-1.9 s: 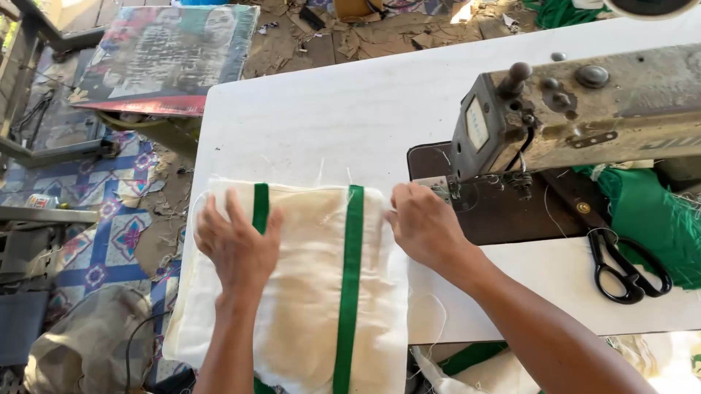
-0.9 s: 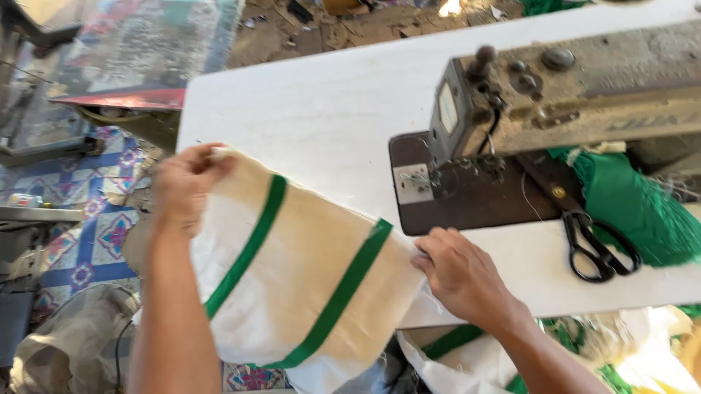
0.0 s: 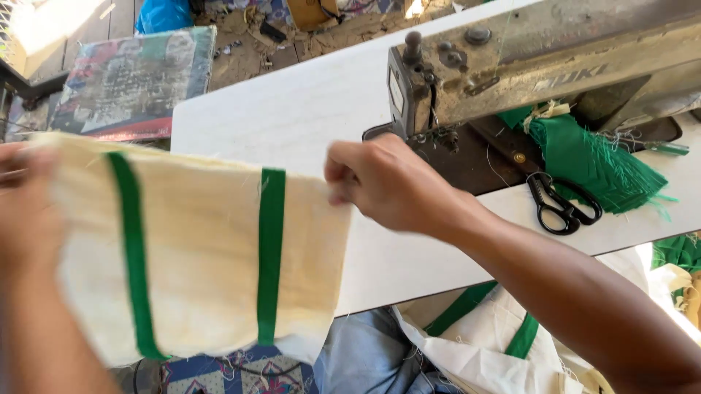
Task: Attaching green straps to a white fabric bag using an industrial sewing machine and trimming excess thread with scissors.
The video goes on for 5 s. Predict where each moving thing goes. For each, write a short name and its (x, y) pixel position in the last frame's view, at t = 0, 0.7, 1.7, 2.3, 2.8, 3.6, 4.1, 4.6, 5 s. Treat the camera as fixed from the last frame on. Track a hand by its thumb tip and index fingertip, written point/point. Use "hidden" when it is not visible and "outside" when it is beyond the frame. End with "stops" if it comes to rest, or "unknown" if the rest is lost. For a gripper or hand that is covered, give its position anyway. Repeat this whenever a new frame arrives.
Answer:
flat white fabric bag panel with green straps: (203, 257) (256, 230) (297, 239) (307, 219) (313, 232) stops
right hand: (335, 192)/(341, 187) (340, 211)/(344, 187) (426, 174)/(426, 161) (520, 190)/(513, 194) outside outside (517, 202)/(516, 191) (453, 225)/(440, 208) (451, 221)/(431, 198)

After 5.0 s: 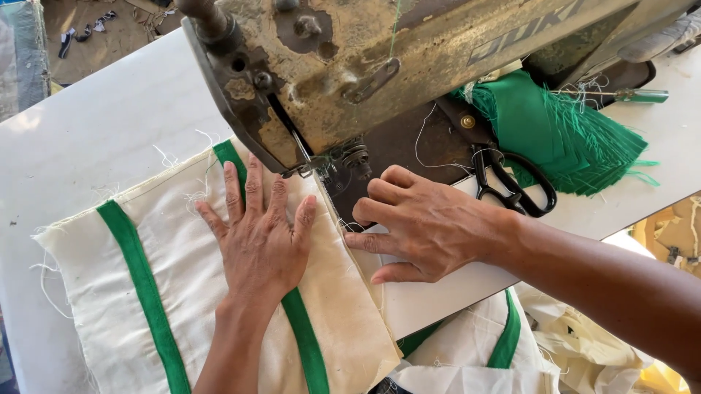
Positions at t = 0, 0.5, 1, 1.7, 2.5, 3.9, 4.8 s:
flat white fabric bag panel with green straps: (203, 301) (203, 301) (226, 294) (192, 305) (196, 304) (199, 243) (198, 236)
left hand: (312, 200)/(285, 176) (286, 188)/(273, 155) (279, 127)/(274, 123) (271, 128)/(271, 133) (269, 134)/(261, 126) (318, 193)/(311, 188) (302, 198)/(315, 187)
right hand: (372, 283)/(346, 240) (367, 283)/(338, 240) (366, 286)/(349, 245) (370, 294)/(332, 241) (367, 305)/(355, 250) (356, 250)/(359, 197) (411, 231)/(410, 154)

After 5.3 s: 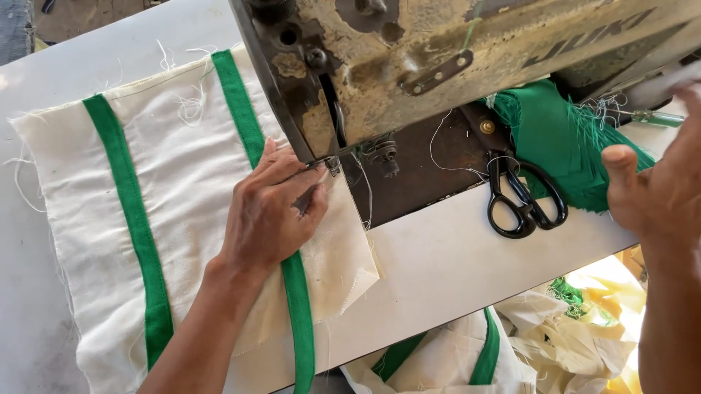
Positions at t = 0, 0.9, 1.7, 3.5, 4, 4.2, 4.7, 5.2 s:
flat white fabric bag panel with green straps: (197, 213) (192, 228) (193, 234) (191, 231) (185, 240) (136, 243) (68, 391) (18, 389)
left hand: (317, 181)/(325, 172) (318, 193)/(330, 182) (326, 181)/(314, 154) (311, 161)/(301, 114) (303, 158)/(291, 113) (254, 150)/(233, 108) (219, 337)/(223, 297) (187, 341)/(185, 296)
right hand: (603, 158)/(666, 89) (596, 150)/(679, 61) (357, 161)/(393, 172) unknown

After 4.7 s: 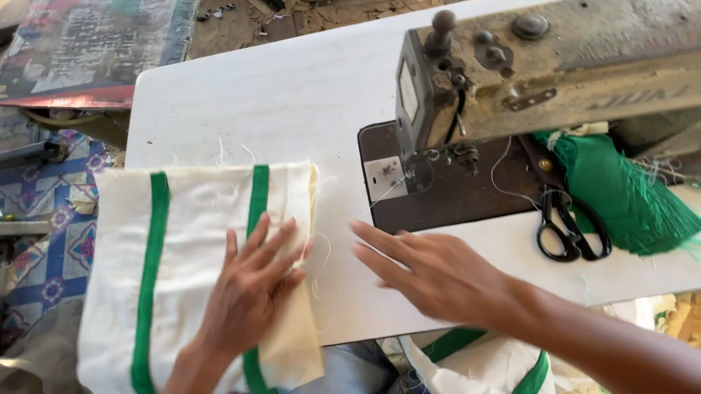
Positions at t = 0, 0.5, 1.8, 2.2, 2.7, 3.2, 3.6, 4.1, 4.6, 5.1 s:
flat white fabric bag panel with green straps: (203, 274) (163, 268) (250, 263) (250, 263) (252, 256) (252, 256) (250, 252) (251, 254) (250, 253) (231, 263)
left hand: (301, 274)/(310, 244) (268, 277)/(277, 240) (308, 230)/(283, 164) (331, 250)/(318, 190) (335, 253)/(324, 191) (344, 272)/(347, 234) (367, 344)/(366, 338) (365, 348)/(368, 345) (350, 291)/(322, 224) (326, 266)/(304, 202)
right hand: (375, 281)/(356, 249) (430, 210)/(472, 220) (364, 341)/(374, 244) (368, 326)/(361, 258) (364, 355)/(359, 291) (380, 322)/(355, 246) (385, 317)/(358, 242) (386, 307)/(361, 238) (374, 331)/(348, 229) (330, 223)/(362, 186)

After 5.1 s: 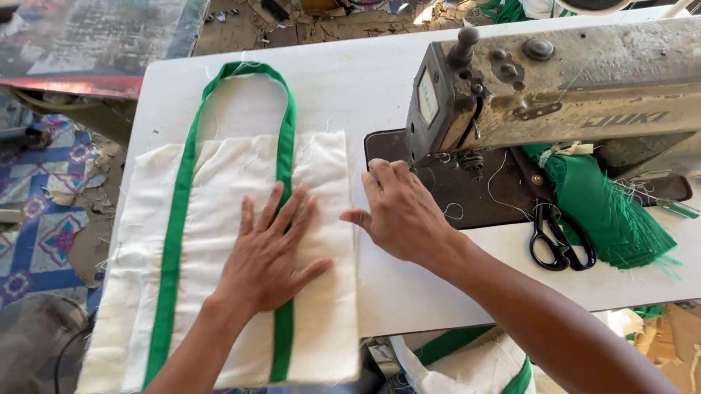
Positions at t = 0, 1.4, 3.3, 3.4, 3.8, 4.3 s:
flat white fabric bag panel with green straps: (230, 257) (241, 193) stops
cream fabric bag piece with pocket and green strap: (466, 363) (466, 363) outside outside outside hidden
left hand: (330, 263)/(314, 198) (354, 229)/(334, 167) unknown
right hand: (339, 219)/(370, 187) (424, 328)/(426, 320) outside outside outside outside

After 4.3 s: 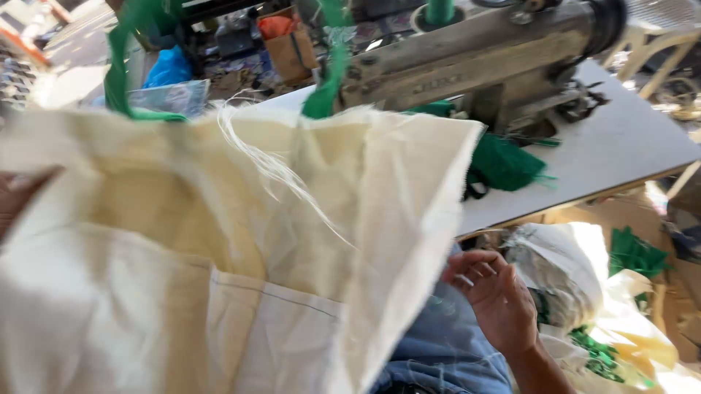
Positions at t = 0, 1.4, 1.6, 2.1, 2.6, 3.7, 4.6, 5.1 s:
cream fabric bag piece with pocket and green strap: hidden (257, 267) (249, 273) (245, 277) (236, 286) (123, 288) (219, 242) (230, 234)
black tailor's scissors: (474, 188) (446, 175) (453, 183) (337, 218) (466, 181) (461, 172) stops
bunch of loose white threads: (274, 170) (265, 169) (262, 165) (257, 164) hidden hidden hidden hidden
right hand: (511, 267)/(471, 260) (450, 198)/(458, 175) (473, 200)/(470, 179) (360, 265)/(353, 217) (477, 215)/(475, 188) (246, 344)/(256, 345) (321, 271)/(325, 267) (323, 215)/(317, 216)

